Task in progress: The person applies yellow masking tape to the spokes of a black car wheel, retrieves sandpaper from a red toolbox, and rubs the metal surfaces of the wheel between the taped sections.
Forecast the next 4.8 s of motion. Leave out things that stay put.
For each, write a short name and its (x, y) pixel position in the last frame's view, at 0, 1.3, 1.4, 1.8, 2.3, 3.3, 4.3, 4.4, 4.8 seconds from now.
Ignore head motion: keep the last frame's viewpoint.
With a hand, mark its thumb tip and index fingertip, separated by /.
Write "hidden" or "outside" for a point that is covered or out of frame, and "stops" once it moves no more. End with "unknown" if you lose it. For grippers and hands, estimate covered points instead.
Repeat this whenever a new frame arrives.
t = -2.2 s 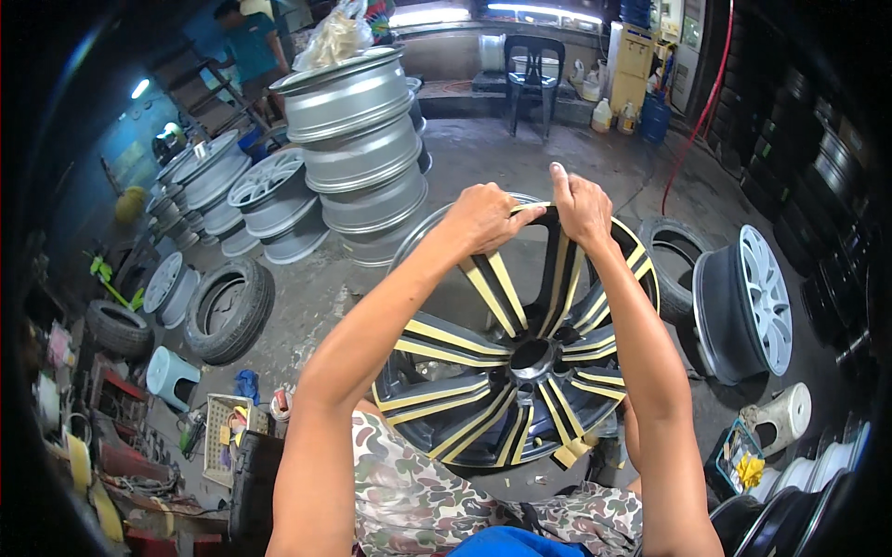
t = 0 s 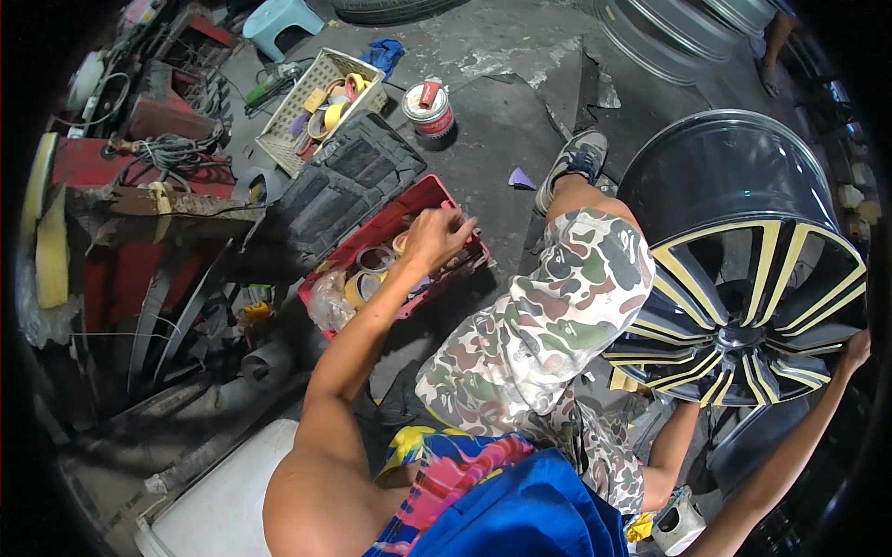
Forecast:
black wheel with yellow masking tape: (736, 285) (761, 342) (761, 342) (763, 349) (751, 330) stops
purple sandpaper piece: (521, 178) hidden hidden hidden (689, 423) (756, 402) (768, 395) stops

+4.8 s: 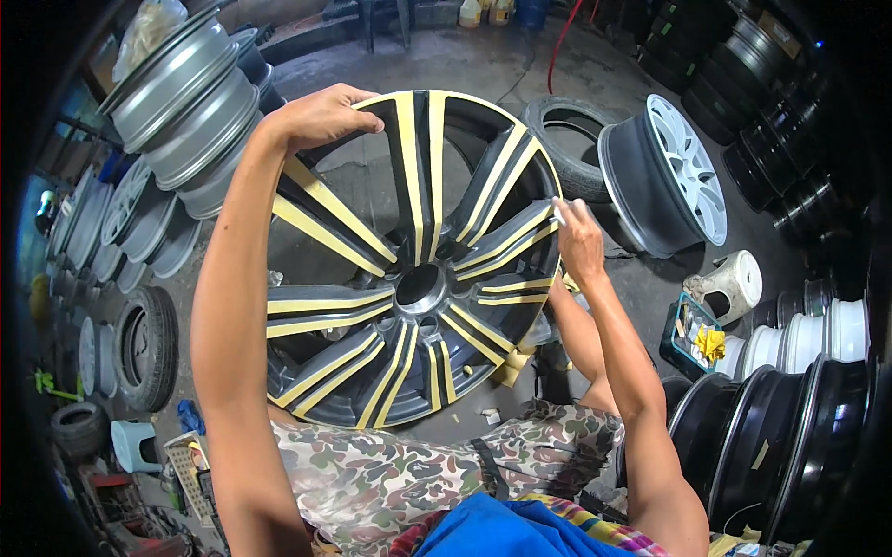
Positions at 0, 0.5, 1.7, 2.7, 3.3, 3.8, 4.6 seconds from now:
purple sandpaper piece: (557, 213) (561, 213) (559, 215) (532, 242) (518, 256) (506, 266) (548, 219)
right hand: (562, 221)/(556, 202) (563, 221)/(556, 203) (563, 224)/(558, 203) (536, 247)/(530, 221) (523, 263)/(513, 238) (514, 268)/(503, 241) (551, 232)/(548, 211)

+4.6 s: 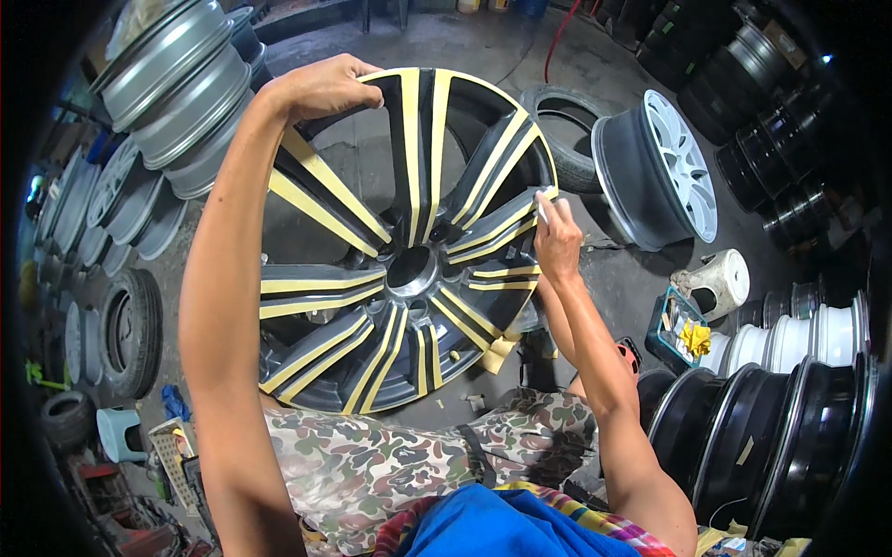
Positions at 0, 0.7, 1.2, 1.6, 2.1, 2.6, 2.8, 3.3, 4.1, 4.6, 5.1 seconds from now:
black wheel with yellow masking tape: (407, 258) (407, 257) (412, 243) (429, 218) (428, 221) (414, 251) (410, 258) (403, 262) (401, 255) stops
purple sandpaper piece: (541, 203) (547, 201) (545, 201) (556, 223) (521, 265) (501, 308) (545, 317) (534, 342) (519, 373) stops
small pale sandpaper scrap: (475, 402) (475, 402) (475, 402) (475, 402) (475, 402) (475, 402) (475, 402) (475, 402) (472, 379) (485, 378) (502, 342)
left hand: (381, 103)/(394, 89) (374, 103)/(389, 91) (357, 111)/(363, 99) (313, 131)/(323, 100) (344, 123)/(353, 102) (370, 103)/(375, 99) (371, 100)/(365, 103) (345, 92)/(331, 94) (342, 100)/(329, 101) (335, 100)/(320, 100) (326, 100)/(311, 99)
right hand: (543, 216)/(540, 195) (549, 212)/(547, 190) (542, 226)/(536, 196) (554, 251)/(552, 235) (507, 295)/(522, 289) (483, 320)/(486, 315) (537, 320)/(541, 313) (507, 358)/(502, 349) (475, 388)/(469, 375) (492, 385)/(494, 375) (508, 348)/(504, 343)

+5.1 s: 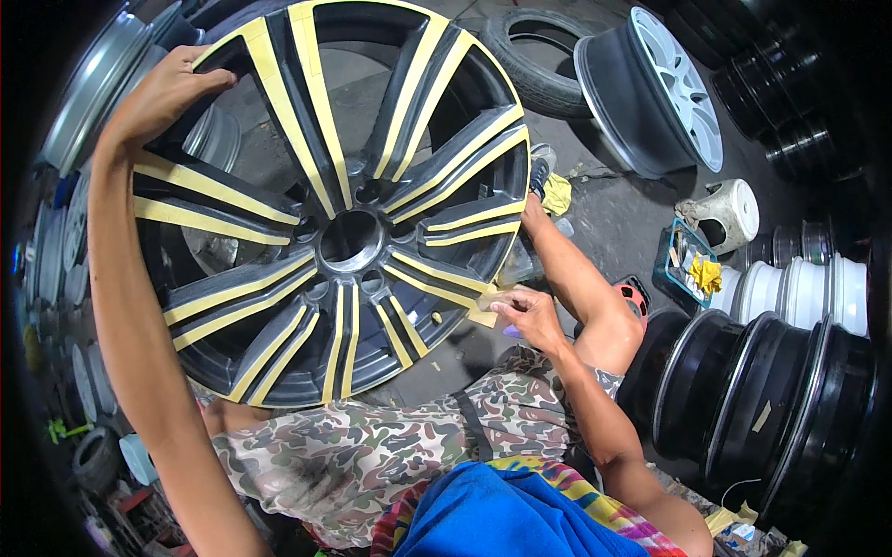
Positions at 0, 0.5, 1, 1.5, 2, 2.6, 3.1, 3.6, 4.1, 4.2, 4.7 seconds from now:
small pale sandpaper scrap: (486, 302) (517, 202) (483, 235) (509, 115) (474, 146) (488, 129) (479, 144) (474, 143) (470, 146) (486, 128) (433, 181)
left hand: (228, 77)/(217, 80) (235, 77)/(224, 79) (233, 68)/(225, 70) (246, 70)/(242, 74) (247, 72)/(244, 74) (252, 69)/(257, 58) (261, 65)/(271, 57) (257, 64)/(265, 59) (259, 63)/(263, 61) (260, 64)/(264, 61) (264, 66)/(269, 66)
right hand: (496, 307)/(492, 300) (514, 240)/(513, 234) (497, 246)/(488, 234) (533, 137)/(516, 114) (505, 160)/(486, 141) (513, 145)/(498, 130) (504, 155)/(489, 141) (504, 154)/(486, 141) (500, 160)/(482, 147) (513, 143)/(496, 127) (467, 187)/(448, 177)

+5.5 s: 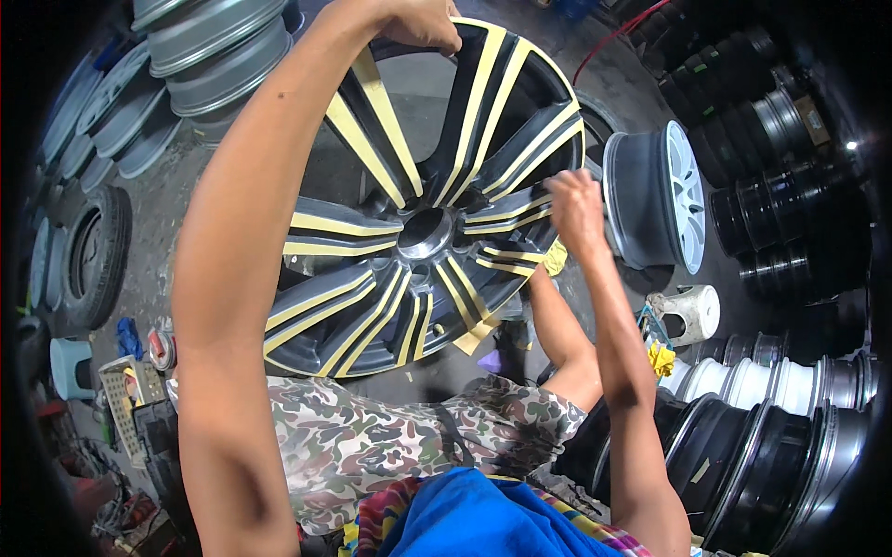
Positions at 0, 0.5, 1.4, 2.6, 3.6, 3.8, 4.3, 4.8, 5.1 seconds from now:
small pale sandpaper scrap: (548, 182) (525, 192) (477, 214) (566, 202) (566, 203) (569, 199) (561, 204) (554, 207) (548, 210)
right hand: (553, 195)/(545, 188) (524, 205)/(517, 197) (486, 234)/(480, 216) (570, 218)/(565, 201) (562, 219)/(560, 205) (570, 215)/(569, 201) (564, 219)/(560, 207) (560, 220)/(557, 208) (554, 224)/(551, 211)

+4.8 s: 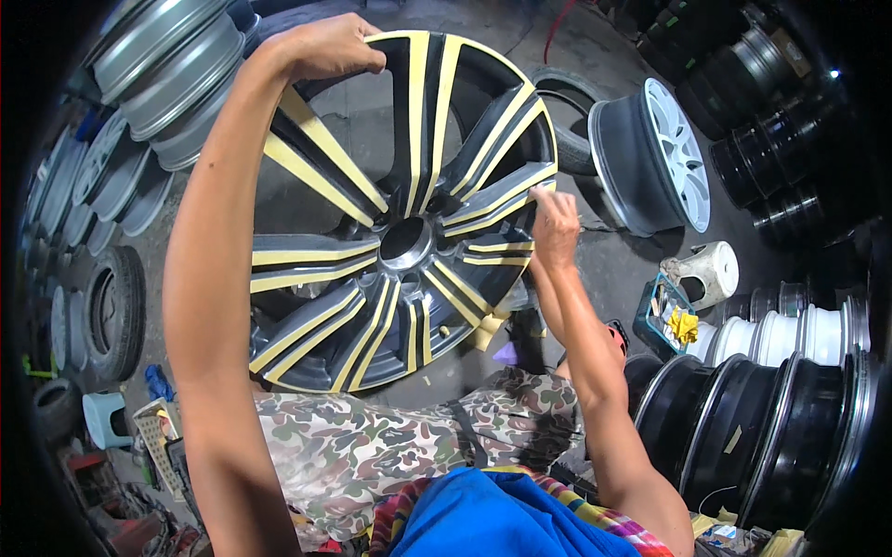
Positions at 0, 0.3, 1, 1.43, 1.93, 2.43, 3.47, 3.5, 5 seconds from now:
small pale sandpaper scrap: (534, 191) (527, 195) (493, 210) (459, 226) (469, 239) (532, 253) (523, 235) (518, 236) (467, 242)
left hand: (374, 64)/(371, 64) (376, 66)/(379, 64) (367, 67)/(361, 70) (368, 65)/(359, 72) (356, 68)/(344, 72) (348, 68)/(340, 71) (363, 69)/(356, 68) (366, 70)/(359, 68) (344, 71)/(337, 74)
right hand: (542, 203)/(536, 190) (536, 208)/(530, 195) (505, 226)/(495, 209) (468, 247)/(463, 225) (483, 253)/(474, 237) (531, 269)/(527, 251) (522, 254)/(510, 239) (529, 252)/(518, 239) (482, 255)/(471, 244)

